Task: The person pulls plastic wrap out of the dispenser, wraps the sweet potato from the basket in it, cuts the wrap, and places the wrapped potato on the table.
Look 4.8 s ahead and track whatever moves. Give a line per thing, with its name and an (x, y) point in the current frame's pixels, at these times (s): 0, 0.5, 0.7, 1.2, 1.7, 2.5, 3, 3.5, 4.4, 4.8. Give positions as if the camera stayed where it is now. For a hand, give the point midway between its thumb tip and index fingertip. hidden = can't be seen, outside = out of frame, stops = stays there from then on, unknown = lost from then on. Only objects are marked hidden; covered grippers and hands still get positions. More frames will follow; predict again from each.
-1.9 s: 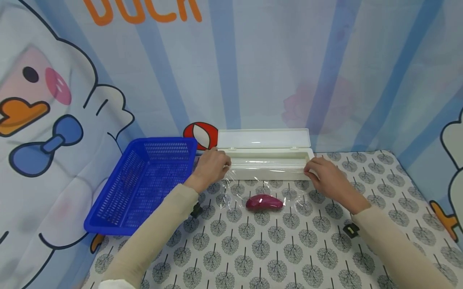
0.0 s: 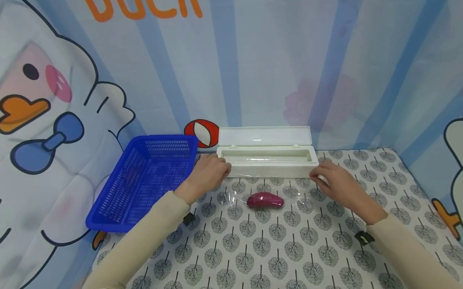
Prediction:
clear plastic wrap sheet: (268, 187) (269, 190) (269, 193) (270, 196) stops
left hand: (227, 171) (228, 178) (227, 181) (226, 187) (226, 195) (228, 199) (228, 200) (240, 194) (259, 194) (257, 194)
right hand: (305, 176) (307, 187) (306, 190) (305, 197) (304, 203) (299, 206) (299, 205) (294, 196) (276, 194) (275, 196)

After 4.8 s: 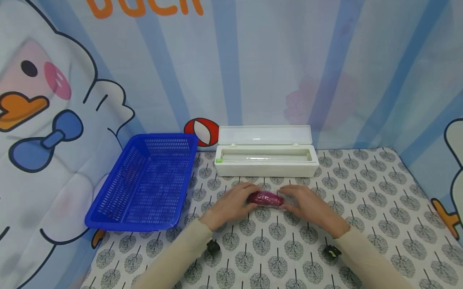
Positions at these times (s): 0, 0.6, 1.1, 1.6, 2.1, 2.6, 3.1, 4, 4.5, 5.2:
left hand: (257, 193) (247, 195) (245, 198) (245, 198) (246, 196) (247, 191) (251, 187) (254, 187) stops

